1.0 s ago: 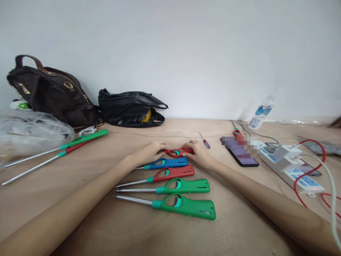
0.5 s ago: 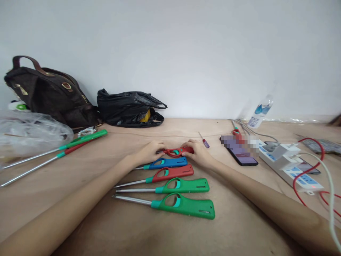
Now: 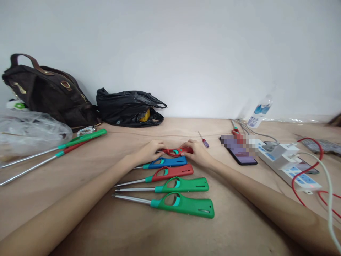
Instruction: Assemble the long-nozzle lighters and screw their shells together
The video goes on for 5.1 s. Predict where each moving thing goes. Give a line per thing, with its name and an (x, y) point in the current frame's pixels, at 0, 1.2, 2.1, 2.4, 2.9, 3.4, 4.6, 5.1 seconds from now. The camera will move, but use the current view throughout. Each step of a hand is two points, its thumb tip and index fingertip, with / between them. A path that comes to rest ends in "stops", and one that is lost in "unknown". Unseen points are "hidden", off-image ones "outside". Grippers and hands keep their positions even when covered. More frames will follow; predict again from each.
red long-nozzle lighter: (170, 152) (170, 152) (171, 145) (170, 142) (173, 139) (177, 139) (181, 143) (163, 139)
left hand: (164, 152)/(168, 153) (160, 155)/(168, 152) (165, 145)/(168, 146) (159, 142)/(164, 142) (166, 139)/(171, 141) (158, 140)/(161, 128) (172, 137)/(171, 138) (160, 140)/(162, 134)
right hand: (182, 153)/(180, 150) (184, 154)/(177, 150) (182, 149)/(180, 146) (183, 147)/(184, 148) (177, 143)/(177, 143) (177, 143)/(180, 142) (175, 147)/(178, 143) (184, 144)/(187, 144)

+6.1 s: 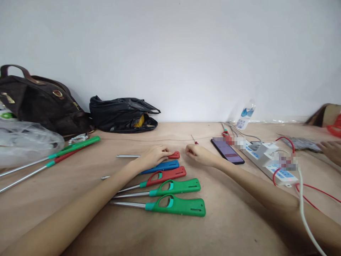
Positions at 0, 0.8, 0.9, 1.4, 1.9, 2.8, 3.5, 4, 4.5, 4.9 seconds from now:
right hand: (190, 153)/(188, 156) (177, 153)/(179, 154) (177, 153)/(179, 154) (175, 155)/(180, 154) (176, 150)/(179, 152) (179, 151)/(180, 153) (177, 152)/(178, 153) (177, 152)/(178, 154) (177, 152)/(178, 153) (197, 151)/(201, 149)

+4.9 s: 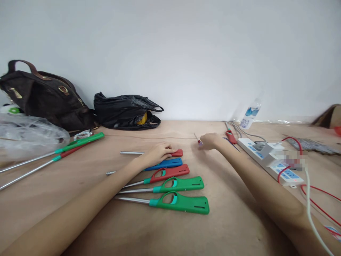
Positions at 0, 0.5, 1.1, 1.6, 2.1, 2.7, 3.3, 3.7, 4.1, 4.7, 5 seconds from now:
small purple-handled screwdriver: (199, 141) (197, 139) (187, 130) (184, 135) (184, 135) (184, 137) (181, 137) (185, 137) (184, 138) (182, 138) (182, 138)
right hand: (199, 149)/(203, 147) (197, 143)/(200, 142) (187, 126)/(188, 126) (182, 133)/(184, 131) (183, 133)/(184, 131) (180, 135)/(183, 134) (177, 133)/(180, 132) (182, 134)/(185, 134) (180, 133)/(184, 134) (174, 132)/(180, 134) (181, 135)/(180, 134)

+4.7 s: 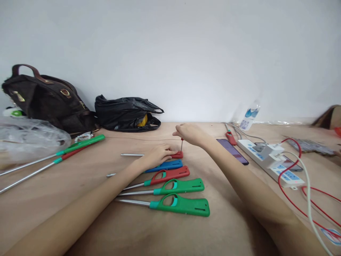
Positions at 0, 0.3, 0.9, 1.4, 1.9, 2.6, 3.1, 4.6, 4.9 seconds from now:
right hand: (174, 134)/(180, 135) (182, 137)/(180, 136) (179, 135)/(187, 136) (180, 134)/(185, 135) (183, 136)/(181, 137) (178, 135)/(184, 135) (181, 135)/(186, 136) (176, 140)/(178, 141) (181, 133)/(184, 137)

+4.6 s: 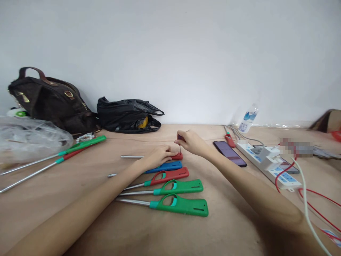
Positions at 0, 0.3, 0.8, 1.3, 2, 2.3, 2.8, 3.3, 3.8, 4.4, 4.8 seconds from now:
red long-nozzle lighter: (159, 156) (159, 156) (160, 157) (164, 152) (168, 153) stops
small purple-handled screwdriver: (180, 141) (183, 141) (194, 154) (197, 158) (199, 161) (199, 161) (199, 161) (199, 161) (198, 156) (198, 159) (201, 154)
green long-nozzle lighter: (168, 205) (168, 205) (168, 205) (173, 194) stops
blue long-nozzle lighter: (157, 169) (157, 169) (165, 166) (163, 161) stops
red long-nozzle lighter: (159, 178) (159, 178) (163, 175) (167, 170) (169, 169) stops
green long-nozzle lighter: (169, 188) (169, 188) (170, 188) (175, 180) (182, 180) stops
left hand: (172, 158)/(178, 155) (172, 158)/(178, 155) (177, 183)/(172, 153) (180, 179)/(173, 155) (136, 153)/(140, 145) (137, 152)/(141, 146) (135, 151)/(132, 157) (134, 152)/(132, 156) (134, 152)/(133, 157) (134, 152)/(133, 156) (134, 152)/(137, 153)
right hand: (176, 142)/(178, 142) (181, 135)/(184, 138) (198, 158)/(195, 156) (199, 160)/(199, 161) (200, 155)/(195, 150) (200, 155)/(195, 150) (200, 155)/(195, 150) (199, 154)/(197, 149) (196, 158)/(199, 160) (198, 154)/(202, 153) (203, 154)/(205, 155)

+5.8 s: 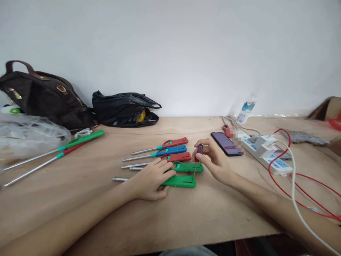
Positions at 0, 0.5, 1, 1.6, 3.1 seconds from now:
small purple-handled screwdriver: (198, 156) (199, 158) (199, 159) (195, 163) (198, 160)
right hand: (198, 155)/(197, 148) (199, 158)/(197, 153) (200, 160)/(196, 156) (196, 159)/(196, 155) (203, 148)/(197, 156)

